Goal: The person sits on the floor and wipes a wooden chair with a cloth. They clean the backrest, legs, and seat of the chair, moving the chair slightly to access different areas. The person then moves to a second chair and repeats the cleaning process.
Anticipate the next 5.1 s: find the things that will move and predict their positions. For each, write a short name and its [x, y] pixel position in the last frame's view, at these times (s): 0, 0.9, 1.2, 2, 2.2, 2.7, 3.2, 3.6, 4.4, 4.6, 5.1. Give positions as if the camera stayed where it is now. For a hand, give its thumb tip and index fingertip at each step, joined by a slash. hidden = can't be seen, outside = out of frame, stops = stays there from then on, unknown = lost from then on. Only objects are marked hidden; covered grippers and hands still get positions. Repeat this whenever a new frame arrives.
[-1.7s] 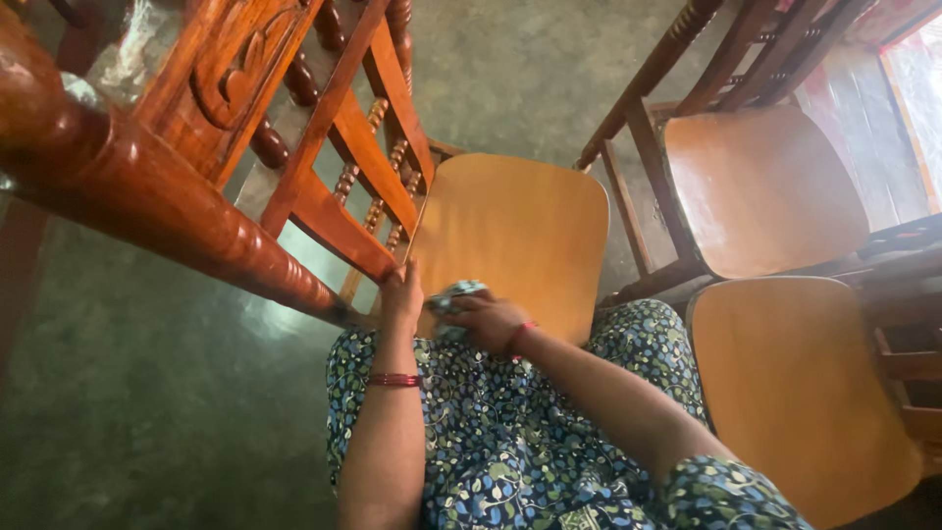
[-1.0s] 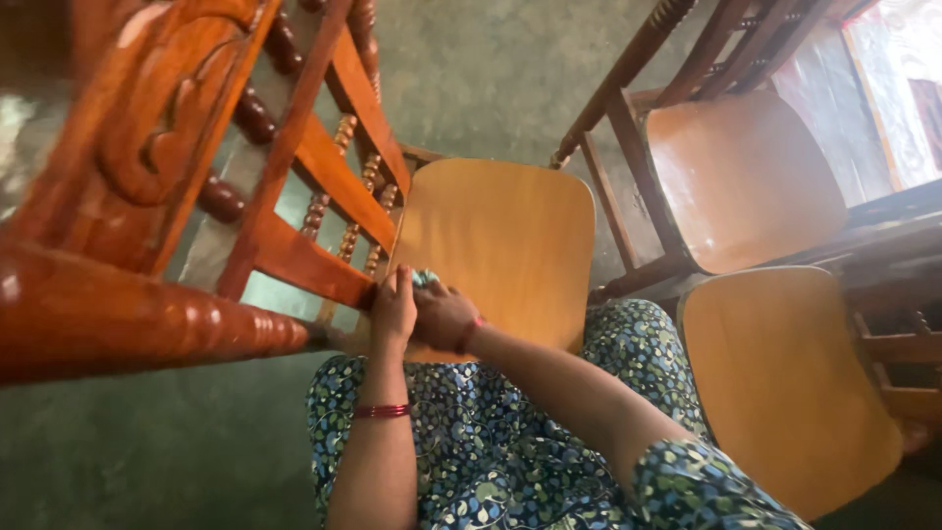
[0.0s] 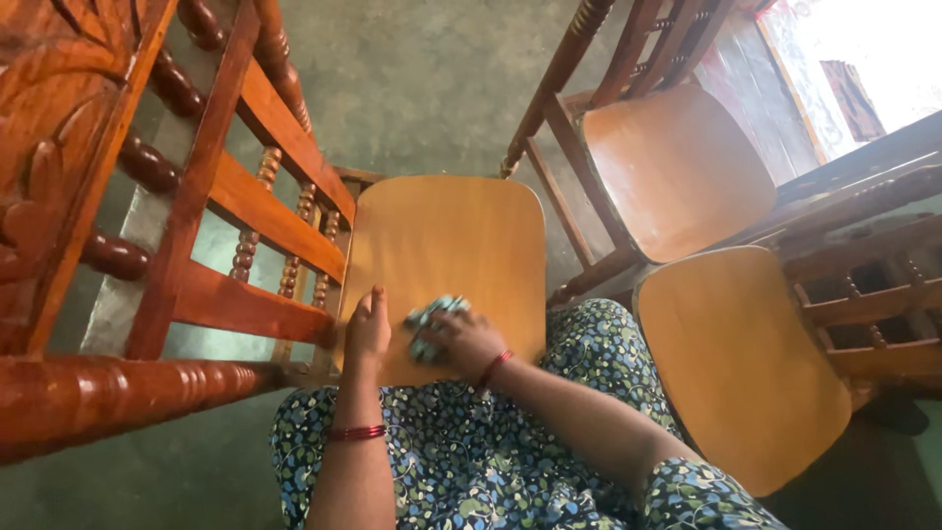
blue-green patterned cloth: [434, 322] [436, 201] [520, 213] [500, 256] [491, 228] [397, 212] [412, 291] [498, 302] [489, 232] [477, 204] [442, 197]
left hand: [378, 288]/[377, 290] [384, 288]/[381, 291] [385, 286]/[382, 290] [419, 313]/[384, 297] [416, 309]/[380, 297] [412, 301]/[373, 291] [409, 299]/[371, 289] [438, 363]/[398, 314] [448, 392]/[413, 320] [449, 391]/[415, 321] [443, 385]/[417, 323]
right hand: [435, 362]/[422, 335] [434, 226]/[416, 202] [510, 240]/[506, 212] [501, 281]/[487, 255] [478, 261]/[476, 230] [404, 240]/[383, 220] [421, 339]/[400, 318] [493, 330]/[484, 302] [482, 256]/[472, 230] [455, 231]/[459, 200] [438, 228]/[429, 200]

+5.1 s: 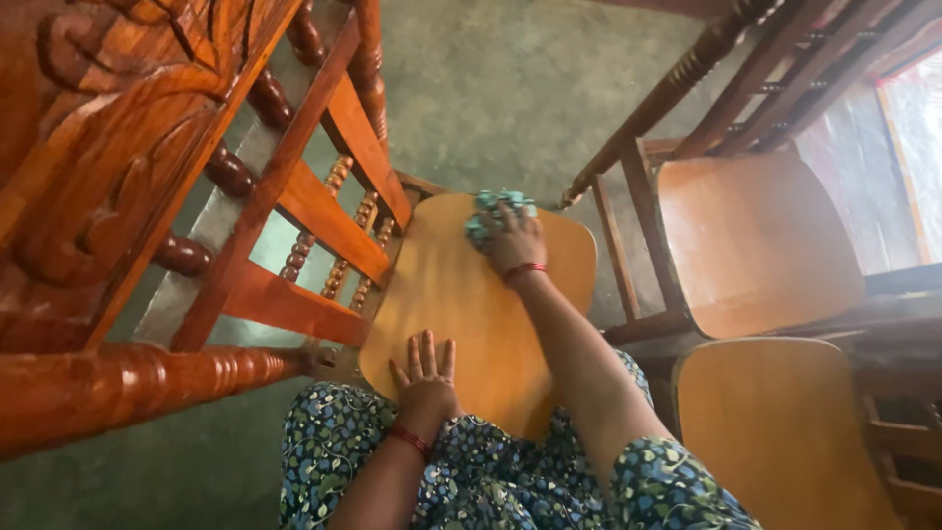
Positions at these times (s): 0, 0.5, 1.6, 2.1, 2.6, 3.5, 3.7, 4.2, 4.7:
blue-green patterned cloth: [497, 215] [529, 317] [476, 273] [471, 216] [503, 331] [435, 280] [448, 231] [566, 248] [490, 354]
left hand: [460, 406]/[447, 338] [467, 397]/[441, 323] [469, 360]/[434, 315] [474, 365]/[436, 322] [468, 360]/[431, 318] [435, 345]/[412, 315] [435, 346]/[412, 315] [432, 340]/[409, 310] [429, 332]/[406, 303]
right hand: [487, 246]/[484, 216] [515, 350]/[514, 313] [467, 307]/[459, 274] [471, 245]/[455, 218] [502, 359]/[487, 329] [443, 310]/[417, 286] [453, 256]/[429, 235] [561, 274]/[555, 242] [478, 393]/[471, 358]

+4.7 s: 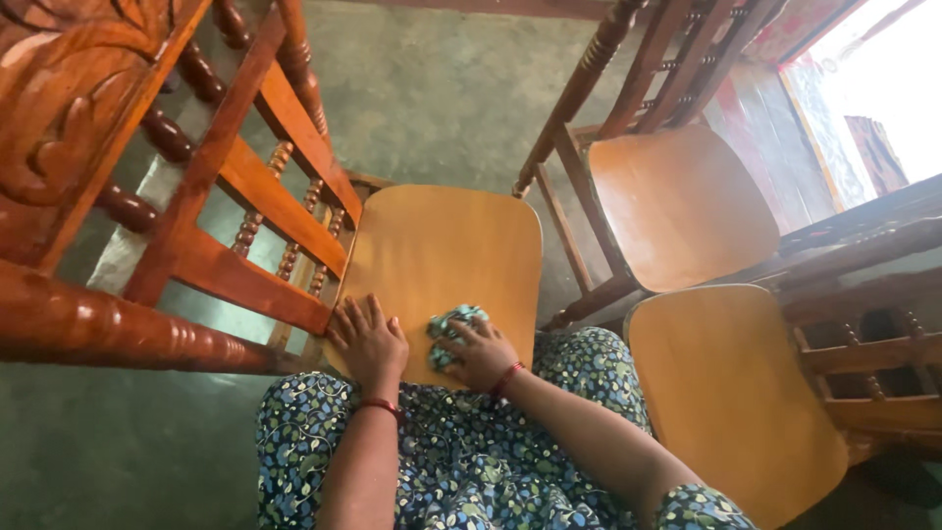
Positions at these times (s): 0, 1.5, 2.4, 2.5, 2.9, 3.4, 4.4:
blue-green patterned cloth: [453, 333] [470, 337] [393, 329] [395, 329] [490, 339] [395, 310] [387, 277]
left hand: [394, 318]/[369, 293] [408, 327]/[380, 300] [366, 304]/[364, 298] [367, 305]/[366, 298] [369, 302]/[371, 300] [370, 303]/[376, 303] [399, 299]/[383, 293]
right hand: [446, 370]/[436, 339] [465, 371]/[454, 343] [380, 386]/[369, 367] [383, 387]/[369, 370] [490, 378]/[484, 369] [380, 361]/[375, 334] [391, 323]/[374, 300]

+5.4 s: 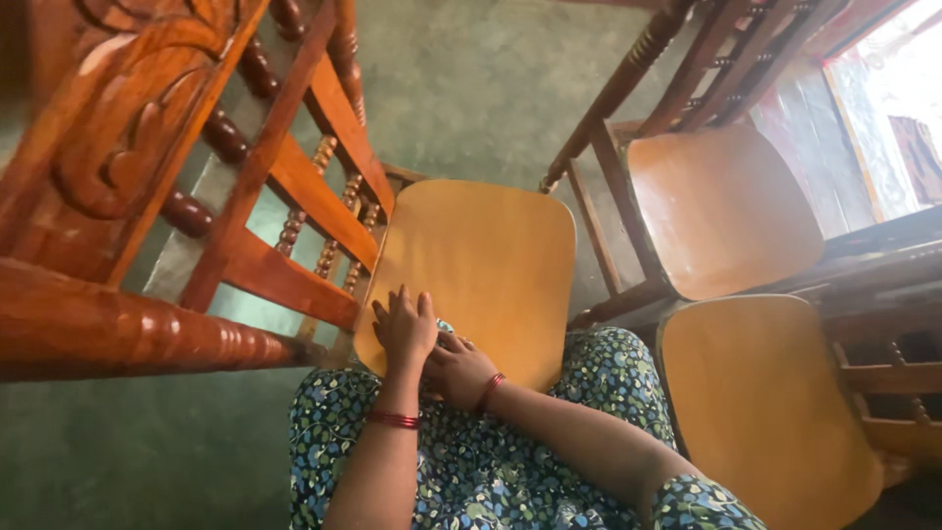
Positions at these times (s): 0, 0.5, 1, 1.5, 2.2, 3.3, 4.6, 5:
blue-green patterned cloth: [443, 328] [471, 219] [507, 261] [493, 337] [548, 231] [506, 246] [427, 319] [302, 263]
left hand: [427, 296]/[402, 285] [429, 300]/[404, 289] [448, 315]/[418, 293] [470, 352]/[431, 297] [474, 358]/[436, 302] [473, 351]/[442, 309] [349, 313]/[332, 311] [312, 333]/[311, 293]
right hand: [428, 395]/[413, 366] [470, 244]/[453, 222] [497, 289]/[489, 259] [497, 364]/[475, 342] [539, 260]/[532, 228] [498, 274]/[492, 245] [446, 335]/[435, 315] [318, 309]/[300, 269]

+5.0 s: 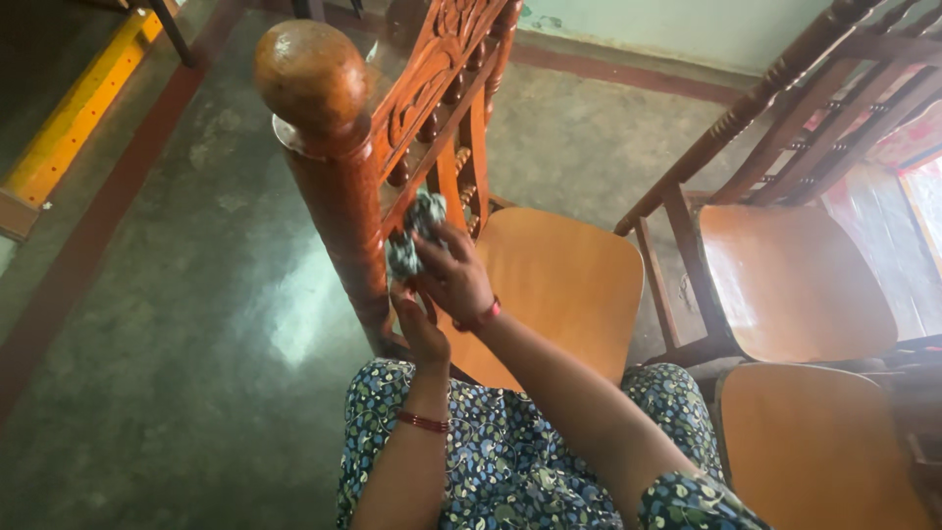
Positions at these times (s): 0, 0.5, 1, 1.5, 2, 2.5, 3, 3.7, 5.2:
blue-green patterned cloth: [415, 236] [457, 312] [446, 171] [467, 293] [485, 119] [481, 262] [513, 319] [612, 354] [549, 273]
wooden chair with carved backrest: [489, 280] [489, 280] [489, 280] [489, 280] [489, 280] [489, 280] [489, 280] [483, 273] [385, 242]
left hand: [401, 301]/[401, 273] [412, 290]/[419, 278] [415, 289]/[415, 280] [412, 300]/[413, 290] [415, 302]/[409, 288] [413, 296]/[402, 292] [412, 294]/[406, 284] [431, 278]/[411, 280] [385, 269]/[337, 267]
right hand: [417, 276]/[415, 238] [440, 354]/[442, 337] [447, 208]/[448, 166] [468, 324]/[458, 307] [485, 162]/[492, 119] [472, 292]/[470, 279] [505, 353]/[502, 333] [598, 357]/[625, 350] [557, 285]/[571, 264]

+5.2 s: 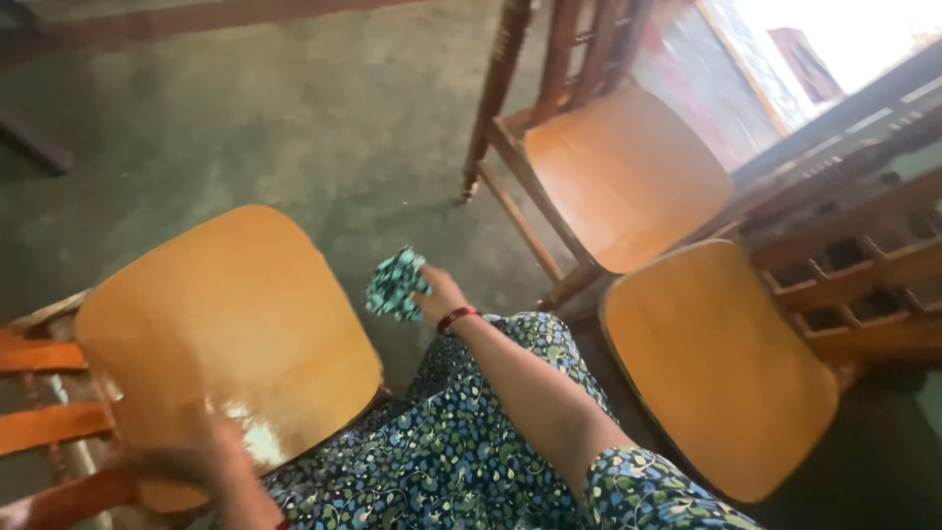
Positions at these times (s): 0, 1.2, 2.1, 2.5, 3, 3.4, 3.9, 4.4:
blue-green patterned cloth: [396, 284] [521, 246] [436, 344] [501, 253] [395, 246] [526, 196] [449, 336] [530, 276]
wooden chair with carved backrest: [147, 375] [162, 349] stops
wooden chair with slatted backrest: [592, 132] [569, 149] [454, 205] [437, 216] stops
left hand: [178, 395]/[106, 430] [401, 377]/[355, 339] [386, 318]/[359, 302] [421, 317]/[384, 287] [421, 321]/[389, 292] [414, 321]/[383, 294] [411, 310]/[381, 286] [411, 312]/[383, 289]
right hand: [410, 295]/[417, 263] [499, 278]/[512, 259] [413, 372]/[421, 361] [491, 271]/[501, 257] [406, 271]/[381, 252] [522, 213]/[520, 194] [442, 384]/[444, 368] [516, 297]/[524, 271]

